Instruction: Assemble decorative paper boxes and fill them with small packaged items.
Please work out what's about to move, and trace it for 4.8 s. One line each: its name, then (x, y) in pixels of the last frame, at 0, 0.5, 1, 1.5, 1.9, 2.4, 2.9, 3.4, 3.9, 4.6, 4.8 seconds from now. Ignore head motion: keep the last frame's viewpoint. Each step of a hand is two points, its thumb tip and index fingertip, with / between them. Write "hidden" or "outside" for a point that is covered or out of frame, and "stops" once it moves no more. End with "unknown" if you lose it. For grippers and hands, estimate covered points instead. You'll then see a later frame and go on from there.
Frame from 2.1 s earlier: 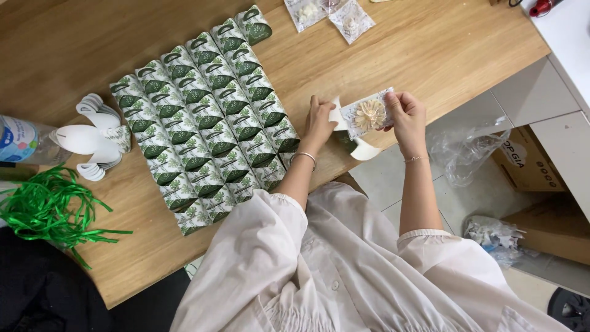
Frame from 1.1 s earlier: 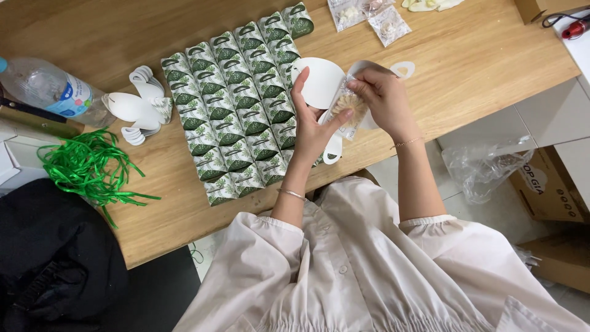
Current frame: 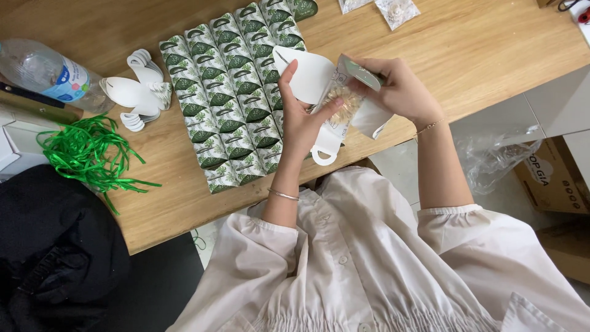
green leaf-patterned paper box: (336, 101) (342, 105) (337, 109) (339, 114) (353, 79) (338, 92) (340, 95) (341, 93) (349, 99) (349, 93) (350, 93)
packet with beige flower: (341, 103) (344, 110) (341, 111) (344, 116) (346, 78) (333, 93) (330, 95) hidden hidden hidden hidden
left hand: (340, 102)/(299, 60) (345, 106)/(305, 64) (342, 107)/(302, 67) (342, 111)/(308, 73) (340, 125)/(319, 67) (307, 84)/(318, 89) (322, 107)/(301, 62) (343, 102)/(304, 62) (357, 114)/(323, 68) (368, 116)/(334, 67) (368, 115)/(336, 66)
right hand: (353, 85)/(345, 60) (348, 92)/(356, 84) (356, 96)/(348, 92) (362, 109)/(346, 93) (366, 84)/(360, 78) (354, 101)/(349, 94) (353, 110)/(350, 87) (345, 111)/(377, 73) (368, 122)/(366, 71) (355, 103)/(360, 72) (362, 102)/(363, 74)

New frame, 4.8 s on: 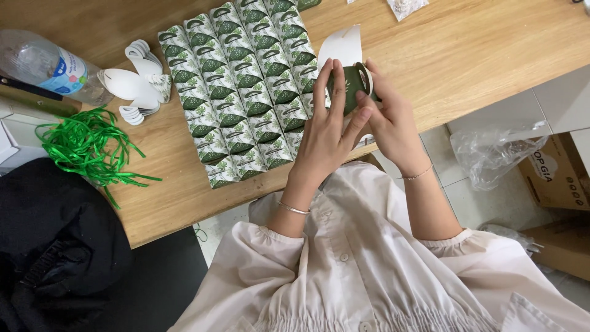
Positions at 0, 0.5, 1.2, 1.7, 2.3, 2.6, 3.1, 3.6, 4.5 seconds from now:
green leaf-patterned paper box: (349, 88) (348, 87) (329, 119) (344, 107) (346, 105) (343, 103) (320, 104) (310, 100) (320, 115)
left hand: (367, 110)/(336, 60) (369, 109)/(341, 58) (301, 95)/(301, 77) (328, 106)/(328, 83) (332, 107)/(337, 80) (329, 98)/(331, 82) (310, 99)/(310, 92) (281, 89)/(280, 88) (314, 104)/(309, 103)
right hand: (362, 97)/(363, 69) (359, 93)/(353, 75) (344, 115)/(328, 98) (357, 90)/(353, 85) (359, 87)/(357, 82) (354, 88)/(348, 71) (318, 110)/(315, 89) (338, 82)/(365, 42) (326, 107)/(320, 93)

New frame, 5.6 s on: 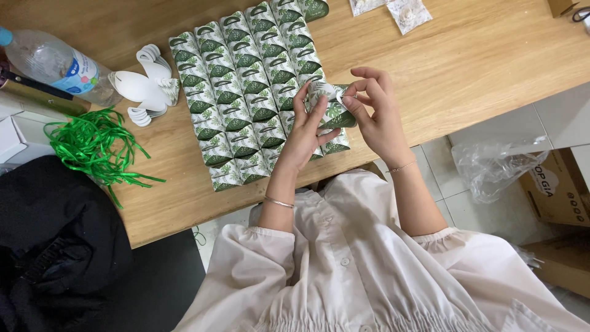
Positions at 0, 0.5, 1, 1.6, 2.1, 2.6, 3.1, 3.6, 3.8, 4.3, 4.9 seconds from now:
green leaf-patterned paper box: (330, 107) (331, 110) (353, 68) (328, 43) (330, 30) stops
green leaf-patterned paper box: (152, 89) (152, 89) (152, 89) (152, 89) (152, 89) (140, 92) (137, 92) (264, 87) (335, 118) (394, 114) (378, 110)
left hand: (319, 100)/(310, 82) (331, 106)/(311, 87) (294, 132)/(288, 122) (246, 151)/(248, 145) (209, 133)/(199, 127) (158, 90)/(164, 97) (132, 96)/(136, 98) (278, 116)/(271, 113) (348, 155)/(348, 149) (346, 162)/(347, 158) (342, 160)/(343, 156)
right hand: (345, 98)/(349, 94) (336, 111)/(344, 104) (365, 57)/(365, 50) (334, 35)/(331, 30) (350, 60)/(353, 48) (354, 133)/(351, 132) (344, 132)/(340, 131) (335, 117)/(326, 103) (360, 122)/(357, 114) (412, 114)/(409, 117) (442, 44)/(456, 33)

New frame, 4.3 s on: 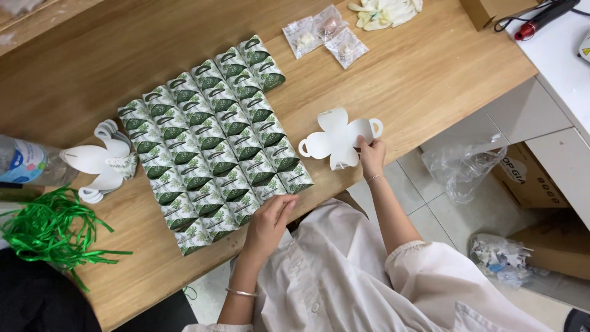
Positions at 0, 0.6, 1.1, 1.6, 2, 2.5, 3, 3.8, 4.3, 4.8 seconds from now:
green leaf-patterned paper box: (341, 139) (324, 138) stops
packet with white flower: (346, 48) (346, 48) (342, 49) (337, 74) (273, 93) (239, 128) (241, 141) (243, 149) (246, 136) (253, 149)
left hand: (292, 204)/(294, 198) (293, 199)/(295, 194) (291, 195)/(290, 189) (296, 181)/(297, 177) (253, 110)/(244, 98) (208, 133)/(214, 133) (215, 136)/(218, 139) (213, 133)/(198, 122) (248, 154)/(231, 123) (234, 150)/(234, 130)
right hand: (359, 135)/(358, 139) (370, 69)/(381, 56) (344, 55)/(364, 41) (331, 83)/(341, 69) (278, 113)/(274, 86) (265, 107)/(264, 107) (252, 131)/(259, 95) (255, 124)/(255, 93) (266, 115)/(262, 107) (272, 122)/(266, 115)

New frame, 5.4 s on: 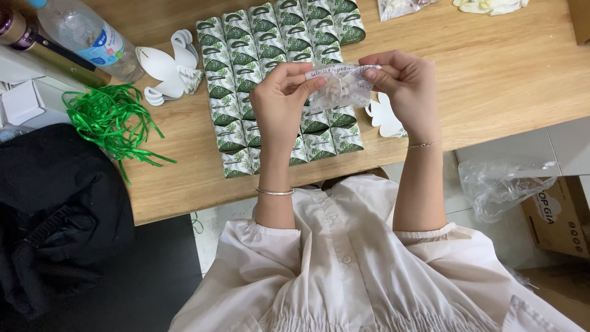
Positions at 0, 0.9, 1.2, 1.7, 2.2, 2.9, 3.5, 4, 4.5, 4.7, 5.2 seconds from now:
green leaf-patterned paper box: (385, 115) (385, 115) (385, 115) (385, 115) (385, 115) (385, 115) (385, 115) (385, 115) (385, 115) (385, 115) (397, 119)
packet with white flower: (341, 87) (343, 81) (345, 82) (351, 78) (330, 61) (365, 62) (373, 58) (360, 70) (384, 78) (413, 89) (394, 118)
left hand: (322, 79)/(311, 65) (323, 68)/(313, 66) (322, 67)/(311, 73) (363, 100)/(324, 39) (340, 81)/(300, 41) (335, 71)/(317, 45) (328, 63)/(324, 54) (332, 63)/(346, 54) (356, 67)/(369, 61) (355, 76)/(360, 76) (394, 108)/(375, 78)
right hand: (366, 71)/(364, 63) (369, 60)/(371, 57) (373, 61)/(375, 61) (381, 51)/(382, 46) (360, 67)/(356, 68) (387, 42)/(371, 52) (400, 38)/(383, 46) (394, 55)/(379, 67) (420, 70)/(405, 79) (446, 80)/(433, 91) (411, 105)/(406, 112)

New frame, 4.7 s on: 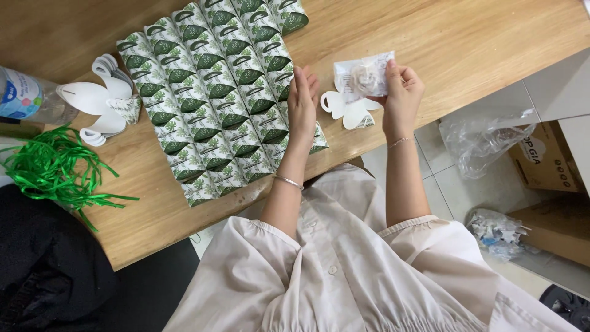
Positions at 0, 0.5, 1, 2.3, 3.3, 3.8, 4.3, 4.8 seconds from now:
green leaf-patterned paper box: (352, 105) (361, 101) (365, 111) (288, 127) (277, 149) (281, 126) (282, 125) (275, 124)
packet with white flower: (363, 76) (355, 103) (358, 108) (291, 107) (290, 145) (292, 109) (293, 108) (289, 116)
left hand: (300, 73)/(308, 69) (352, 95)/(326, 66) (360, 116)/(341, 92) (282, 124)/(277, 105) (282, 133)/(277, 111) (182, 120)/(252, 89) (267, 115)/(277, 109) (271, 134)/(238, 90)
right hand: (395, 61)/(384, 73) (371, 86)/(367, 94) (375, 98)/(369, 103) (311, 96)/(300, 70) (325, 126)/(268, 92) (308, 102)/(303, 90) (314, 106)/(319, 79) (315, 126)/(313, 75)

